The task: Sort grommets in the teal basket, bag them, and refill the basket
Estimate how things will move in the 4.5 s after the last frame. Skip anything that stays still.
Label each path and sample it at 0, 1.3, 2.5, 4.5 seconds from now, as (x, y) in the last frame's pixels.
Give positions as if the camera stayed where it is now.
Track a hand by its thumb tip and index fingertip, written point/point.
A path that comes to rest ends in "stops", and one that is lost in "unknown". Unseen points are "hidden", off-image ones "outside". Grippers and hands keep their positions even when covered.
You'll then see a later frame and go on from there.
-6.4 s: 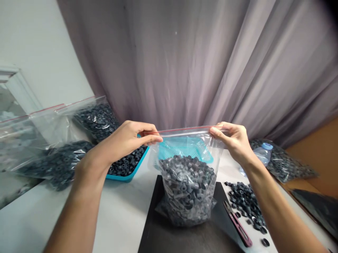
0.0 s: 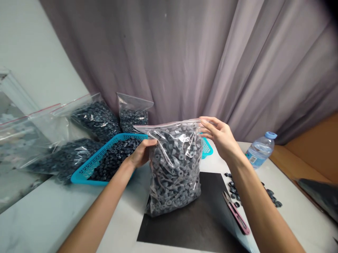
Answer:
full zip bag of grey grommets: (174, 169) (181, 167) (184, 165) (184, 167)
left hand: (156, 136)/(167, 137) (172, 147)/(170, 125) (176, 130)/(166, 119) (174, 117)/(169, 118)
right hand: (201, 119)/(201, 117) (211, 119)/(208, 113) (204, 122)/(199, 125) (202, 124)/(200, 123)

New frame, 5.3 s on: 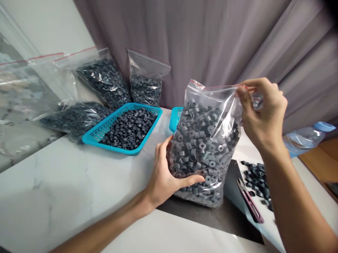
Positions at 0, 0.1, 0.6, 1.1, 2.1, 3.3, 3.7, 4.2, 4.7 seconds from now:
full zip bag of grey grommets: (203, 146) (204, 146) (202, 146) (209, 145) (204, 144) (211, 139) (211, 138) (212, 137) (213, 136)
right hand: (241, 91)/(237, 91) (240, 90)/(237, 90) (250, 97)/(258, 79) (252, 107)/(239, 95) (242, 120)/(231, 82) (261, 119)/(248, 119) (260, 117)/(247, 119) (259, 117)/(251, 119) (268, 121)/(259, 122)

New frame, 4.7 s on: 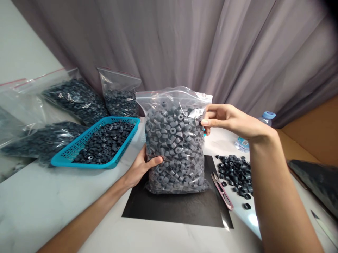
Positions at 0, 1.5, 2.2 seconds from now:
left hand: (163, 156)/(160, 139) (166, 162)/(159, 142) (167, 164)/(160, 142)
right hand: (204, 126)/(206, 125) (208, 127)/(205, 127) (213, 129)/(208, 129)

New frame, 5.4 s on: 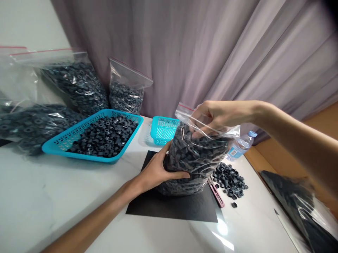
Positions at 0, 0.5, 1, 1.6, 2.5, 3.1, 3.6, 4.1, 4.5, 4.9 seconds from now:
full zip bag of grey grommets: (193, 155) (195, 155) (194, 155) (195, 155) (193, 156) (197, 156) (194, 152) (190, 150) (188, 148) (188, 143)
single grey grommet: hidden hidden hidden hidden hidden hidden (219, 103) (213, 173) (217, 178) (222, 180)
left hand: (191, 176)/(181, 139) (191, 177)/(182, 139) (191, 176)/(181, 138) (191, 176)/(181, 140) (191, 176)/(181, 140) (191, 177)/(180, 136) (189, 175)/(179, 137) (185, 169)/(173, 140) (185, 167)/(172, 144) (187, 166)/(172, 145)
right hand: (198, 144)/(198, 139) (202, 143)/(195, 141) (198, 147)/(196, 142) (200, 149)/(191, 145) (196, 138)/(187, 145) (200, 144)/(193, 143) (223, 107)/(223, 106) (212, 179)/(212, 173) (213, 187)/(214, 176) (216, 190)/(219, 178)

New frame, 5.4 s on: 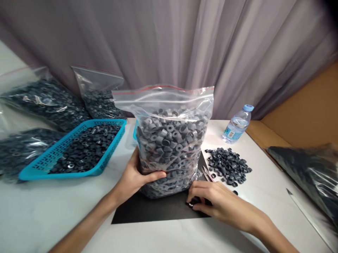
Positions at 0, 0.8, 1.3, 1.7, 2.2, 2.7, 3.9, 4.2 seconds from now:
full zip bag of grey grommets: (169, 143) (179, 132) (191, 104) (186, 116) (191, 121) (189, 121) (194, 120) (194, 120)
single grey grommet: (191, 204) (188, 198) stops
small teal basket: (135, 131) (135, 131) (155, 127) (154, 134) (155, 139) (164, 139) stops
left hand: (166, 171)/(151, 148) (180, 150)/(157, 127) (170, 146)/(168, 134) (166, 147)/(163, 145) (164, 149)/(161, 149) (143, 130)/(139, 125) (144, 134)/(140, 130) (140, 132)/(139, 129)
right hand: (195, 208)/(189, 208) (186, 134)/(197, 117) (195, 108)/(209, 86) (188, 119)/(196, 96) (183, 124)/(186, 102) (183, 126)/(183, 103) (187, 127)/(183, 106) (188, 125)/(183, 106)

